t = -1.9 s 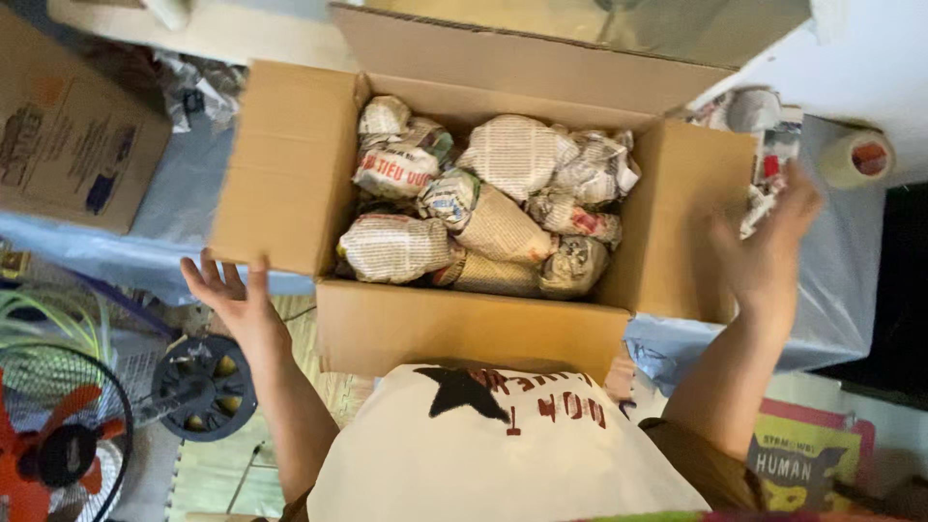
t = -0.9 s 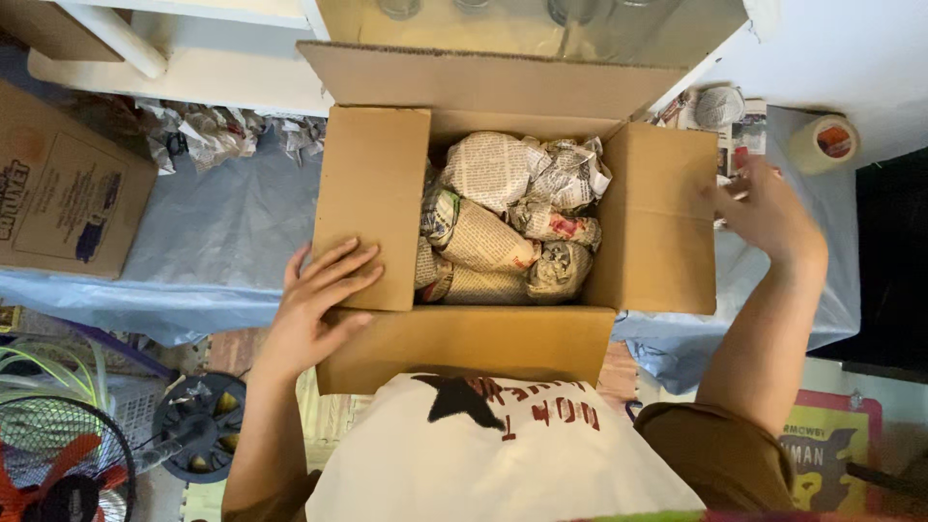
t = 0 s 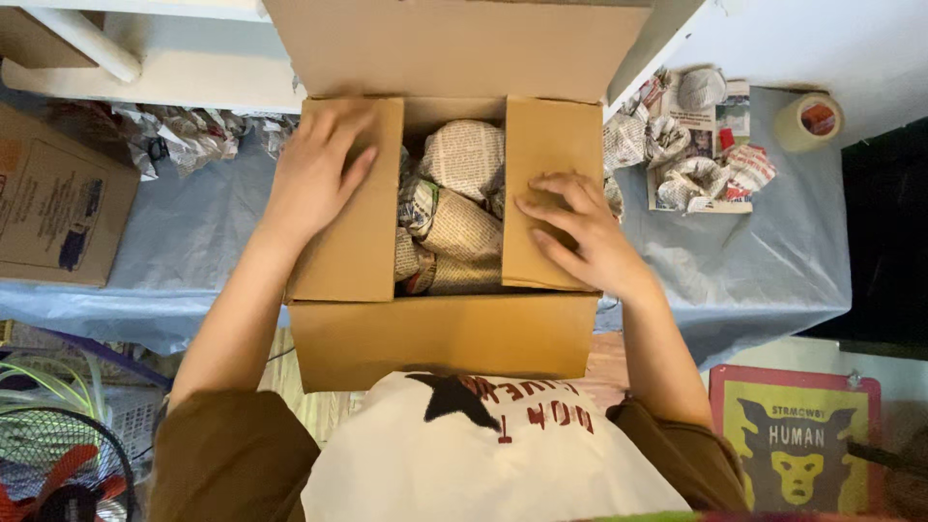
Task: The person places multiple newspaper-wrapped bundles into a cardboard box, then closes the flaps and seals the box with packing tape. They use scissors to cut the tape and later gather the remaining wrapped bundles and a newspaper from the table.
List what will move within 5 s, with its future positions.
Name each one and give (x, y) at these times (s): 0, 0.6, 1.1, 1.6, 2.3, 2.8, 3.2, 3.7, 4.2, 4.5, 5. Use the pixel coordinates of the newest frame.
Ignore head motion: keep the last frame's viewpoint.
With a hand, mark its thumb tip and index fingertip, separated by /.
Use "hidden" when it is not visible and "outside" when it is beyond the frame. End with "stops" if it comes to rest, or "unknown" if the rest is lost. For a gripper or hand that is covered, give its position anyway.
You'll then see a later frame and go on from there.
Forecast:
plain cardboard box: (450, 203) (452, 200) (453, 191) (453, 190) (444, 197) (428, 206) (426, 208) (483, 203) (497, 196) (496, 201) (474, 202)
roll of clear packing tape: (808, 122) (808, 122) (808, 122) (808, 122) (808, 122) (808, 122) (808, 122) (808, 122) (821, 118) (807, 133) (900, 107)
left hand: (374, 154)/(367, 112) (335, 308)/(352, 274) (333, 288)/(337, 260) (399, 229)/(387, 185) (447, 232)/(431, 176) (439, 221)/(429, 165) (507, 188)/(506, 136) (538, 183)/(542, 131) stops
right hand: (539, 240)/(523, 208) (577, 298)/(558, 243) (609, 253)/(601, 227) (572, 200)/(640, 115) (461, 209)/(454, 173) (458, 221)/(451, 163) (539, 176)/(535, 155) (797, 170)/(822, 158) (785, 134)/(825, 110) (800, 140)/(824, 123) (867, 143)/(910, 133)

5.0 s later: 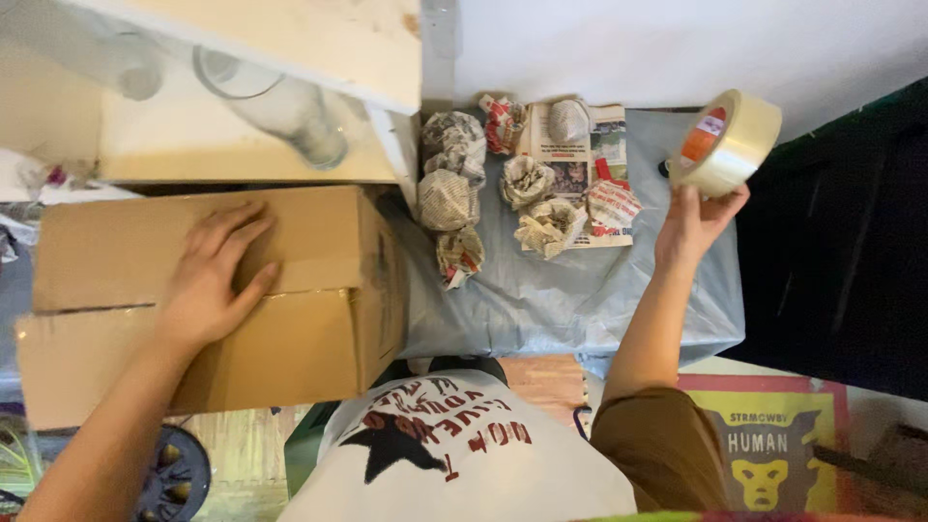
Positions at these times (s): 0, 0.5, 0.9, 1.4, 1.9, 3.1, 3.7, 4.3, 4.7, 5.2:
plain cardboard box: (210, 302) (212, 292) (243, 298) stops
roll of clear packing tape: (725, 142) (347, 239) (176, 174) (188, 194) (137, 191) (199, 187) (152, 194) (132, 213) (137, 214) (114, 213)
left hand: (273, 272)/(265, 219) (211, 250)/(237, 225) (105, 196)/(136, 170) (69, 316)/outside (59, 274)/outside (22, 284)/outside (17, 277)/outside (25, 276)/(31, 242) (46, 273)/(59, 261) (29, 286)/(24, 242)
right hand: (686, 187)/(734, 172) (353, 302)/(313, 244) (138, 217)/(107, 182) (146, 219)/(126, 196) (138, 197)/(119, 198) (190, 219)/(169, 216) (113, 253)/(104, 232) (58, 303)/(54, 259) (66, 304)/(61, 258) (41, 324)/(20, 266)

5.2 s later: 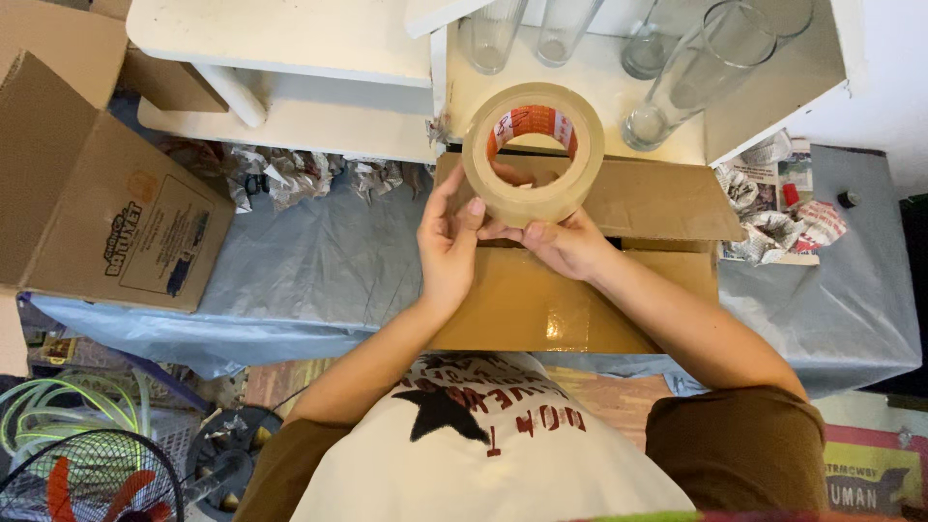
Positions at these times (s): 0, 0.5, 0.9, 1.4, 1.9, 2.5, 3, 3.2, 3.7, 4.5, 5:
roll of clear packing tape: (532, 152) (546, 212) (552, 242) (556, 257) (514, 252) (541, 223) (526, 218) (527, 210) (533, 200) (599, 188) (687, 240)
left hand: (476, 203)/(465, 166) (459, 185)/(466, 184) (489, 180)/(482, 216) (486, 204)/(466, 211) (474, 193)/(457, 192) (537, 222)/(513, 178) (493, 198)/(477, 191) (473, 177)/(463, 183) (422, 165)/(425, 183) (401, 167)/(440, 182) (505, 184)/(498, 167)
right hand: (533, 230)/(503, 180) (518, 264)/(513, 238) (537, 279)/(524, 234) (538, 298)/(519, 229) (545, 312)/(530, 238) (544, 287)/(557, 233) (537, 268)/(540, 212) (544, 260)/(543, 207) (567, 247)/(558, 188) (704, 138)/(635, 180) (817, 277)/(742, 211)

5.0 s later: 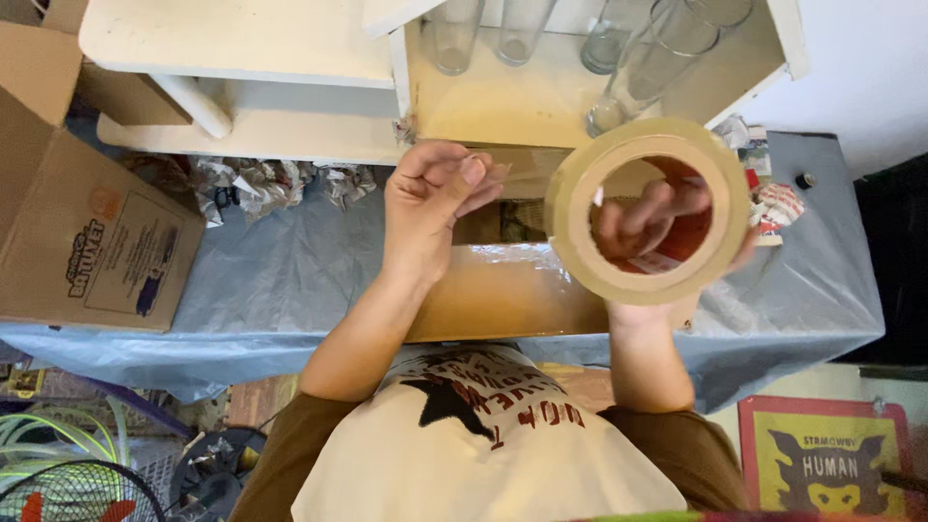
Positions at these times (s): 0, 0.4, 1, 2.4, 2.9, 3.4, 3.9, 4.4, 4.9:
roll of clear packing tape: (648, 212) (676, 218) (835, 322) (693, 247) (686, 242) (692, 249) (611, 214) (563, 223) (564, 209)
left hand: (472, 169)/(465, 154) (491, 200)/(484, 193) (457, 227)/(447, 225) (506, 265)/(474, 236) (482, 232)/(469, 231) (478, 231)/(464, 234) (422, 245)/(409, 245) (374, 249)/(365, 252) (402, 252)/(373, 249)
right hand: (767, 235)/(695, 180) (746, 290)/(732, 241) (761, 290)/(871, 310) (607, 273)/(648, 238) (611, 249)/(633, 230) (614, 241)/(638, 233) (546, 234)/(559, 222) (502, 244)/(510, 232) (510, 239)/(513, 223)

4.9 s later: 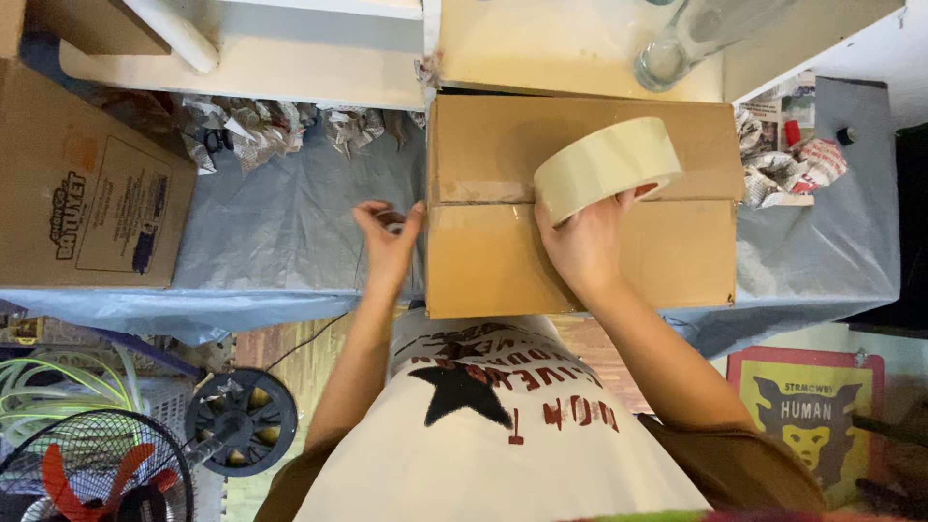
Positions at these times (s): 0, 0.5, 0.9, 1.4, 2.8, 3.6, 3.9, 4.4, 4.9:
roll of clear packing tape: (606, 170) (613, 160) (676, 176) (866, 208) (711, 203) hidden hidden hidden (705, 226)
black-handled scissors: (218, 138) (218, 138) (218, 138) (218, 138) (218, 138) (218, 138) (208, 124) (241, 170) (224, 248)
left hand: (419, 209)/(387, 205) (476, 200)/(439, 143) (468, 207)/(431, 153) (475, 202)/(441, 144) (722, 255)/(727, 194) (229, 162)/(230, 149) (219, 128)/(199, 106) (245, 162)/(233, 171) (255, 245)/(223, 249)
right hand: (541, 201)/(547, 184) (546, 196)/(563, 163) (721, 183)/(705, 135) (784, 192)/(824, 171) (668, 200)/(676, 179) (697, 189)/(702, 178) (684, 189)/(688, 179) (710, 199)/(707, 190) (689, 248)/(679, 243)

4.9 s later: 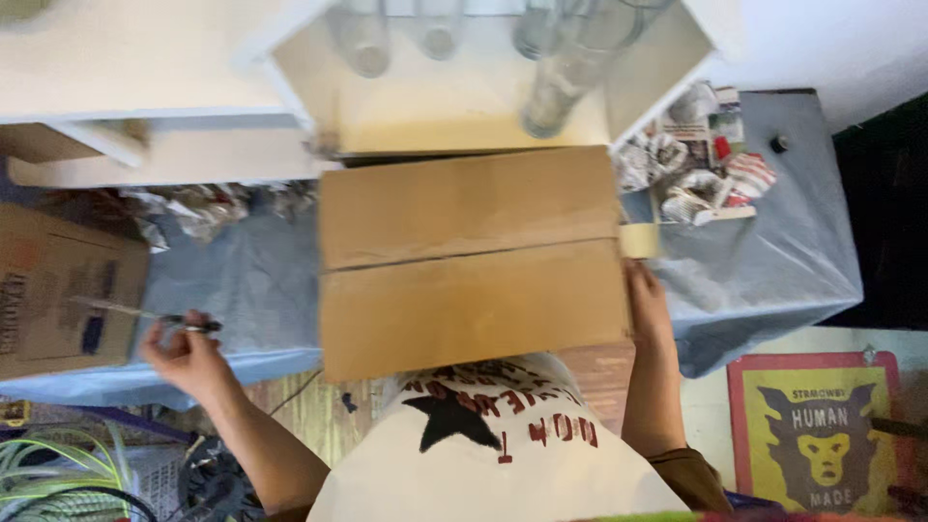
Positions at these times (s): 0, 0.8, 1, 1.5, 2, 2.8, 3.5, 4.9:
roll of clear packing tape: (638, 241) (657, 248) (657, 248) (613, 250) (602, 250) (681, 204) (730, 170) (318, 242)
black-handled scissors: (157, 318) (710, 256) (713, 265) (706, 302) (592, 325) (608, 332) (681, 284) (681, 284)
left hand: (191, 310)/(159, 318) (694, 295)/(696, 270) (677, 301)/(693, 280) (646, 240)/(641, 213) (623, 250)/(600, 231) (675, 215)/(668, 198) (720, 183)/(717, 161) (348, 276)/(305, 179)
right hand: (626, 264)/(618, 260) (684, 288)/(670, 273) (691, 299)/(670, 290) (674, 327)/(667, 321) (611, 340)/(587, 369) (603, 322)/(597, 338) (623, 292)/(602, 245) (518, 350)/(516, 350)

